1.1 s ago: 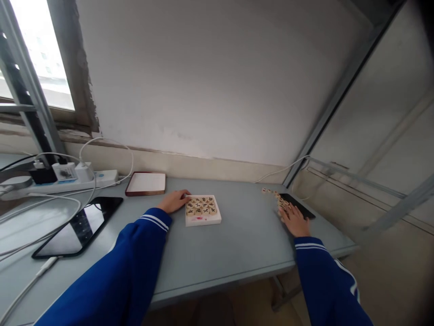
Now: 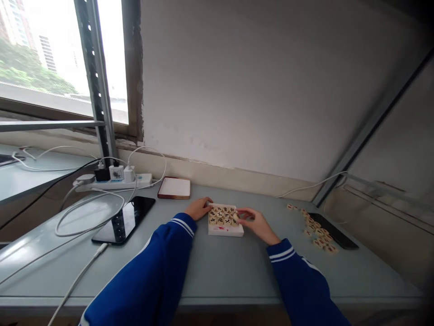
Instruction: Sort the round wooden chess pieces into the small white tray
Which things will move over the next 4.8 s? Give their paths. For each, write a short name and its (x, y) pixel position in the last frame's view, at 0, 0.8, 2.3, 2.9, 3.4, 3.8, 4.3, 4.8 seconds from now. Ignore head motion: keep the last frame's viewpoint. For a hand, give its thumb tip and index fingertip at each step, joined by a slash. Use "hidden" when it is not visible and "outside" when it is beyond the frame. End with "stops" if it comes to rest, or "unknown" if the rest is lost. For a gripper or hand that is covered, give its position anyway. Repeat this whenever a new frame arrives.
round wooden chess piece with black character: (236, 217) (215, 228) stops
round wooden chess piece with black character: hidden hidden (281, 215) (262, 218) (222, 223) (220, 227) stops
right hand: (237, 221)/(236, 212) (217, 228)/(217, 231) (280, 214)/(282, 214) (263, 217)/(260, 215) (225, 225)/(221, 219) (225, 229)/(226, 232) (291, 217)/(292, 214) (270, 221)/(269, 218)

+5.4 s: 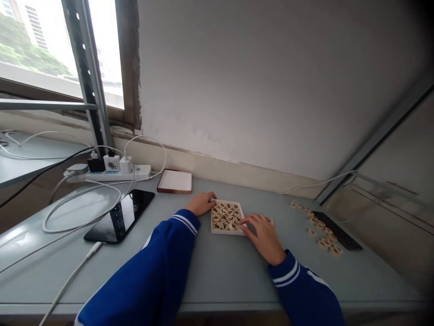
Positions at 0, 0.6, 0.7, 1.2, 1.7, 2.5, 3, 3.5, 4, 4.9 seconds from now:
round wooden chess piece with black character: hidden hidden hidden hidden hidden (260, 225) (241, 225) stops
pile of round wooden chess pieces: (322, 233) (322, 233) (322, 233) (322, 233) (322, 233) (322, 233) (322, 233) (322, 233) (322, 233) (300, 219)
right hand: (241, 226)/(239, 224) (235, 236)/(228, 228) (235, 237)/(228, 229) (242, 232)/(240, 233) (295, 216)/(300, 214) (261, 230)/(255, 223) (244, 229)/(240, 220) (267, 238)/(264, 219) (309, 229)/(323, 223) (294, 199)/(297, 195)

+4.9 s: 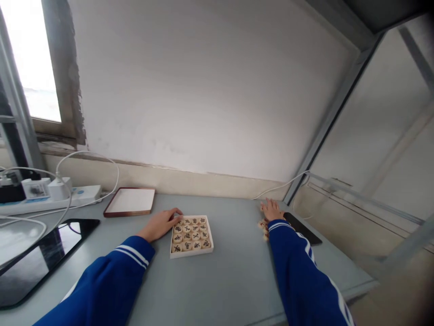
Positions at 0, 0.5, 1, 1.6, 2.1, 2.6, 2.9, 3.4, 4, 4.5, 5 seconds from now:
pile of round wooden chess pieces: (266, 225) (272, 223) (271, 228) (275, 228) (268, 226) (257, 237) stops
round wooden chess piece with red character: hidden hidden hidden hidden hidden (267, 245) (266, 247) (211, 213) (180, 220) (178, 223) (178, 223)
left hand: (182, 215)/(181, 216) (182, 213)/(181, 216) (182, 211)/(181, 216) (183, 213)/(182, 215) (183, 213)/(181, 215) (183, 213)/(181, 215) (181, 213)/(180, 218) (173, 207)/(174, 212) (180, 214)/(177, 218) (182, 219)/(179, 220) (182, 218)/(179, 220)
right hand: (262, 204)/(266, 199) (267, 211)/(261, 211) (269, 207)/(267, 208) (287, 226)/(283, 222) (267, 226)/(263, 219) (267, 247)/(263, 238) (266, 248)/(264, 242) (211, 220)/(214, 216) (177, 225)/(179, 217) (242, 217)/(243, 217) (246, 215)/(245, 218)

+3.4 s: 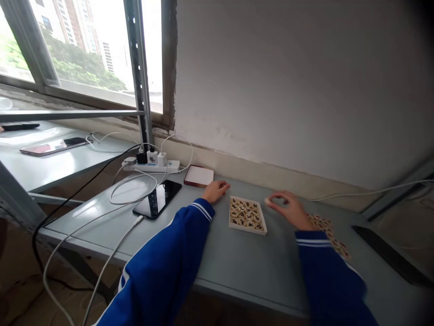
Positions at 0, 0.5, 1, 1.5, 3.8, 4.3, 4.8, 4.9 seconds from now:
round wooden chess piece with red character: (268, 201) (237, 200) stops
round wooden chess piece with red character: hidden hidden hidden (300, 215) (242, 203) stops
left hand: (232, 187)/(231, 192) (237, 195)/(232, 198) (238, 199)/(234, 200) (238, 199)/(234, 200) (233, 198)/(234, 199) (234, 200)/(234, 199) (240, 203)/(235, 197) (243, 206)/(235, 197)
right hand: (268, 207)/(270, 205) (234, 203)/(236, 197) (298, 215)/(298, 215) (304, 214)/(301, 217) (307, 222)/(302, 221) (306, 222)/(301, 221) unknown

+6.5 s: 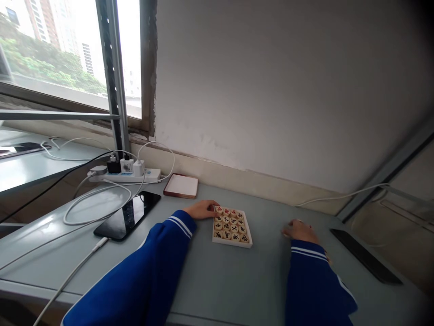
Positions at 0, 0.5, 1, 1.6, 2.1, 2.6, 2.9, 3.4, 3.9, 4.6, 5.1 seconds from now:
round wooden chess piece with red character: (285, 233) (246, 211) (242, 215) stops
round wooden chess piece with red character: hidden hidden hidden hidden (270, 215) (218, 213) stops
round wooden chess piece with red character: hidden hidden hidden hidden hidden hidden hidden hidden hidden (252, 209) (227, 214)
left hand: (220, 215)/(220, 208) (218, 209)/(220, 209) (218, 209)/(219, 209) (217, 210)/(219, 209) (215, 208)/(214, 202) (214, 217)/(212, 225) (215, 217)/(212, 225) (219, 216)/(211, 226) (216, 212)/(211, 223) (220, 205)/(213, 213) (224, 206)/(213, 212)
right hand: (282, 226)/(285, 225) (249, 214)/(246, 206) (243, 216)/(247, 196) (285, 220)/(291, 217) (270, 216)/(269, 211) (223, 221)/(217, 211) (226, 217)/(221, 213) (292, 227)/(290, 228) (293, 229)/(288, 228) (255, 212)/(252, 206) (231, 218)/(227, 212)

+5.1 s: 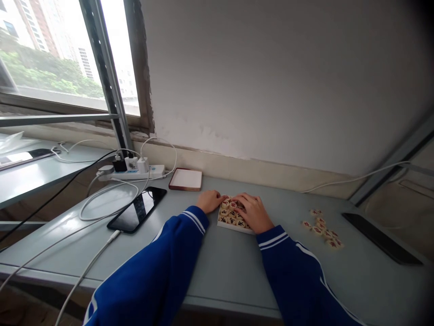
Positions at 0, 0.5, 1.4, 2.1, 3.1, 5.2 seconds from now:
right hand: (236, 207)/(232, 202) (255, 199)/(255, 203) (253, 205)/(255, 208) (252, 205)/(255, 207) unknown

